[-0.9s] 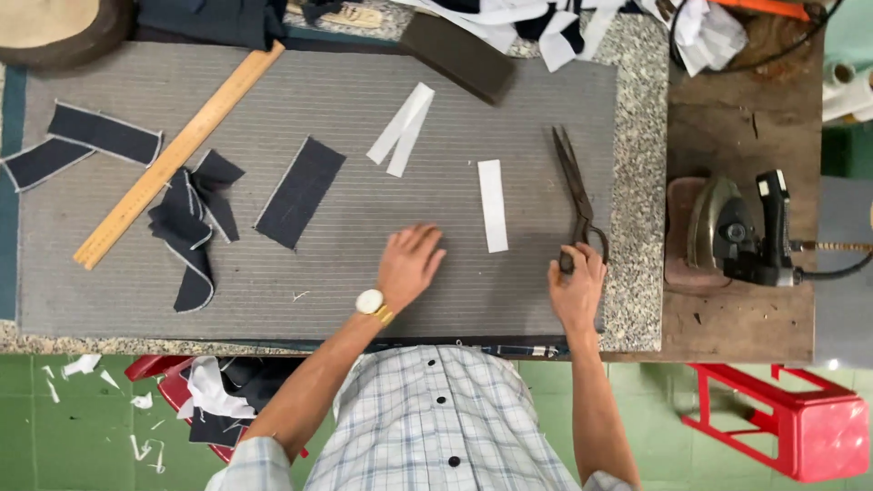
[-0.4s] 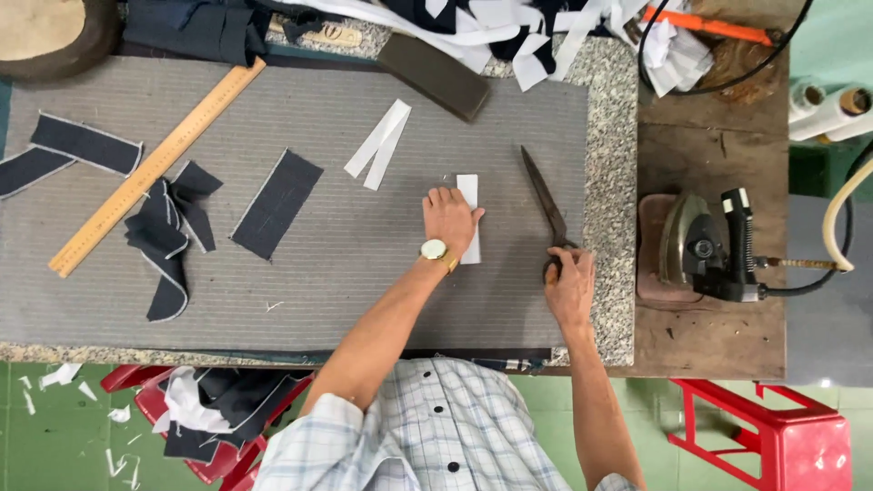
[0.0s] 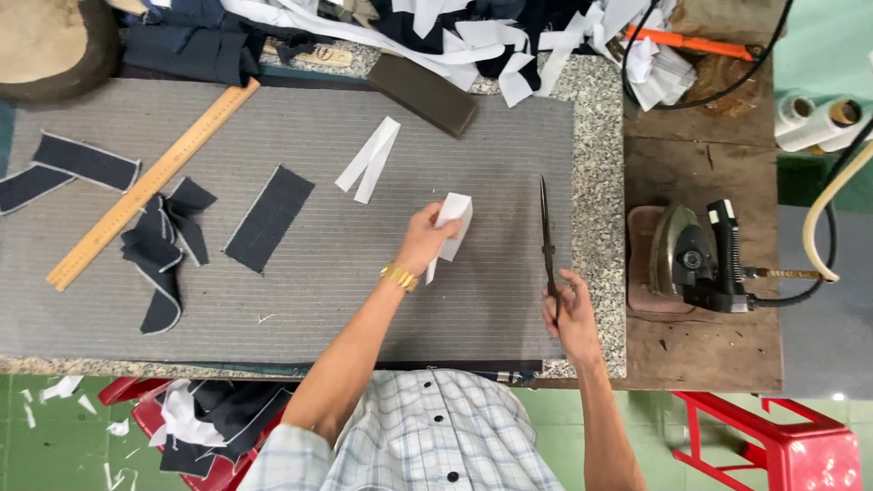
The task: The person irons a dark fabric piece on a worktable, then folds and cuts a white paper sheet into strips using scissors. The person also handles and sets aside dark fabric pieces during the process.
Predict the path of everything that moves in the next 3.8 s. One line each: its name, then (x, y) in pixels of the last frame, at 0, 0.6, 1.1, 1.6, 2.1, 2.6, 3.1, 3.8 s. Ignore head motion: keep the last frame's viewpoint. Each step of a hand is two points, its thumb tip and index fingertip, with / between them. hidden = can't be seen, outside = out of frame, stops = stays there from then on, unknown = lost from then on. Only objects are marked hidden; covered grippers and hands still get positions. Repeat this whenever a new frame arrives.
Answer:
large dark tailor's scissors: (548, 250) (479, 330) (468, 353) (470, 355) (466, 345) (525, 244) (522, 153) (525, 162)
wide white paper strip: (452, 229) (372, 227) (379, 260) (381, 262) (399, 284) (355, 225) (400, 164) (400, 164)
left hand: (462, 223)/(455, 207) (382, 238)/(373, 248) (389, 264)/(393, 271) (391, 259)/(398, 268) (412, 285)/(406, 301) (390, 227)/(379, 235) (415, 235)/(407, 221) (271, 242)/(265, 246)
right hand: (547, 300)/(557, 276) (509, 388)/(476, 350) (521, 398)/(464, 376) (524, 398)/(467, 379) (514, 385)/(464, 364) (512, 283)/(523, 300) (527, 190)/(541, 166) (460, 270)/(450, 266)

